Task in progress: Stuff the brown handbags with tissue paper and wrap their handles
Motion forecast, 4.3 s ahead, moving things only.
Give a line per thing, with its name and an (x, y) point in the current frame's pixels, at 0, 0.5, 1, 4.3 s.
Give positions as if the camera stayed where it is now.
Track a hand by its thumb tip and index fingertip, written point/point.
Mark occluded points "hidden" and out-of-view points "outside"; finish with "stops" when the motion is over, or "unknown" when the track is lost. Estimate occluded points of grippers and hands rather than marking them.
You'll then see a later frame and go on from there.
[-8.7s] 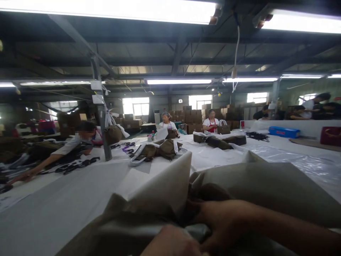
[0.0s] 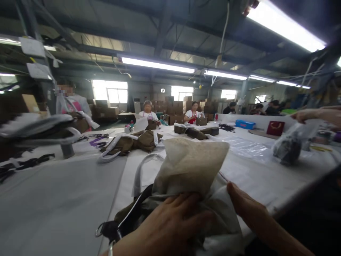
brown handbag: (140, 219) (156, 215) (214, 236) (174, 225)
large tissue paper sheet: (194, 185) (199, 188) (185, 186) hidden
left hand: (193, 244)/(211, 214) (218, 236)/(233, 220) (184, 168)/(183, 159) unknown
right hand: (228, 179)/(213, 178) (226, 177)/(216, 176) (221, 175)/(207, 159) (164, 202)/(160, 203)

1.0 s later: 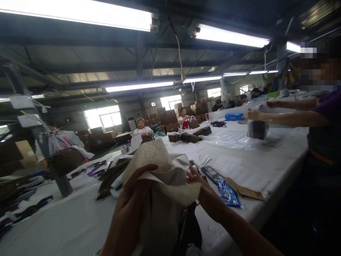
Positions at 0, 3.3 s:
brown handbag: (185, 229) (168, 234)
right hand: (191, 174)/(185, 162) (154, 214)/(152, 216)

